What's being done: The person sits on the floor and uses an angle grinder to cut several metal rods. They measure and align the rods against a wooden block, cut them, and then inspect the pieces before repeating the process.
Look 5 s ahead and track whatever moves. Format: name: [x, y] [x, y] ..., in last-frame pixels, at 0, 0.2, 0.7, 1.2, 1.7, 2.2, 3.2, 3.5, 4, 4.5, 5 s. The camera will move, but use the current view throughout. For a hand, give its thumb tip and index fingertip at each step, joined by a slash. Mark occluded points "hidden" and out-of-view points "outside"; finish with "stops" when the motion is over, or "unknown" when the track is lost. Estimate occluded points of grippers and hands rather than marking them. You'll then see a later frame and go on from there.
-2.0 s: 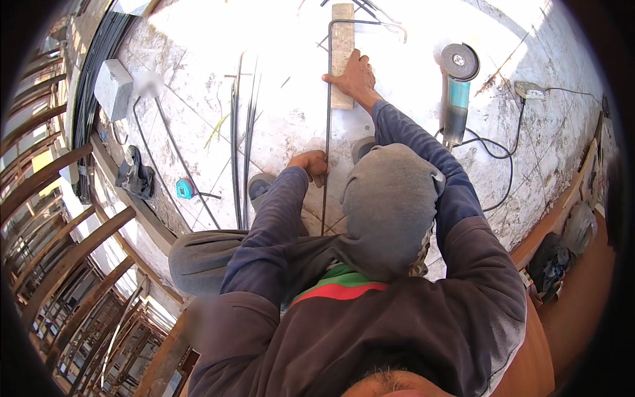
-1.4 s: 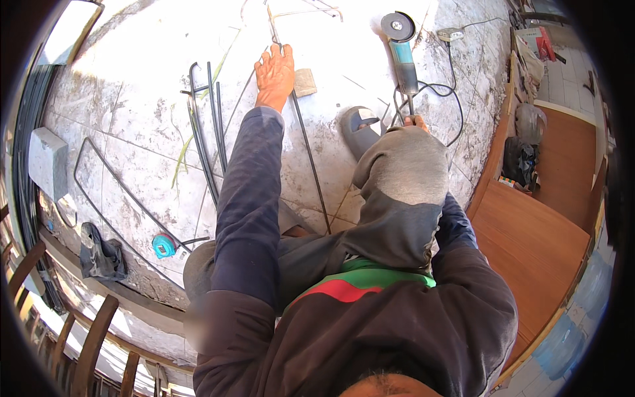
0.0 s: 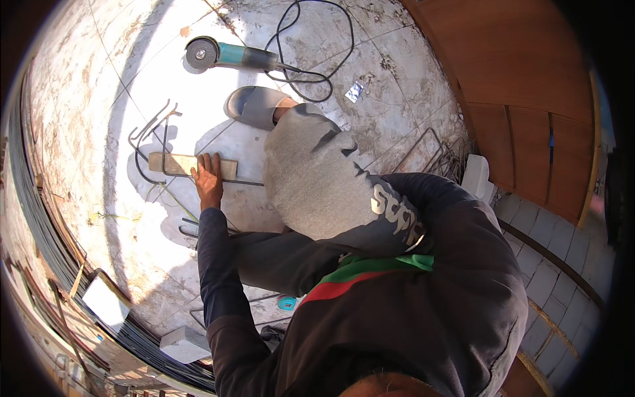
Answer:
teal angle grinder: [231, 55] [231, 55] [231, 55] [231, 55] [231, 55] [223, 55] [203, 116] [213, 108] [208, 108] [196, 138] [192, 159]
wooden block: [192, 166] [192, 167] [177, 172] [207, 168] [216, 158] [204, 169] [211, 160] stops
long metal rod with bent end: [244, 183] [239, 183] [232, 178] [256, 151] [254, 152] [223, 184] [244, 174] [244, 174] [244, 174] [245, 154] [246, 161]
left hand: [213, 173]/[215, 154] [215, 172]/[215, 155] [201, 183]/[195, 161] [235, 167]/[219, 149] [247, 152]/[225, 138] [238, 146]/[231, 149] [261, 111]/[240, 99] [265, 114]/[254, 99] [259, 104]/[249, 114] [222, 153]/[221, 160] [224, 157]/[222, 157]
right hand: [346, 158]/[350, 155] [330, 154]/[335, 150] [332, 141]/[335, 137] [358, 107]/[360, 102] [309, 63]/[309, 52] [227, 61]/[226, 56] [195, 81]/[192, 109] [211, 82]/[209, 96] [213, 108]/[214, 90] [207, 132]/[203, 124] [208, 149]/[194, 137]

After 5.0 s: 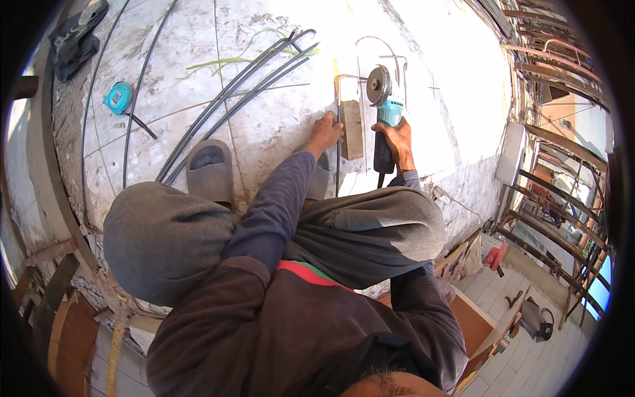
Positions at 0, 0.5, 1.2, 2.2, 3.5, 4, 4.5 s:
teal angle grinder: [388, 114] [383, 107] [383, 103] [385, 100] stops
right hand: [376, 127]/[387, 120] [373, 121]/[387, 115] [375, 119]/[384, 111] [378, 118]/[388, 106] stops

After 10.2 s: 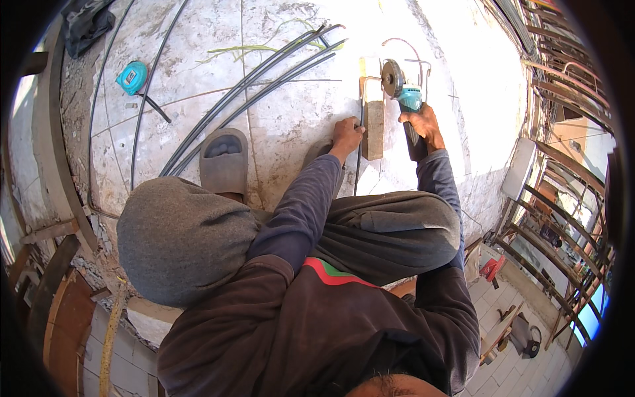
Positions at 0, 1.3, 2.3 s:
teal angle grinder: [409, 101] [406, 164] [401, 179]
long metal rod with bent end: [359, 150] [346, 144] [400, 126]
left hand: [365, 129]/[358, 126] [351, 129]/[349, 130] [417, 75]/[416, 75]
right hand: [402, 119]/[411, 111] [401, 168]/[393, 167] [402, 178]/[408, 189]

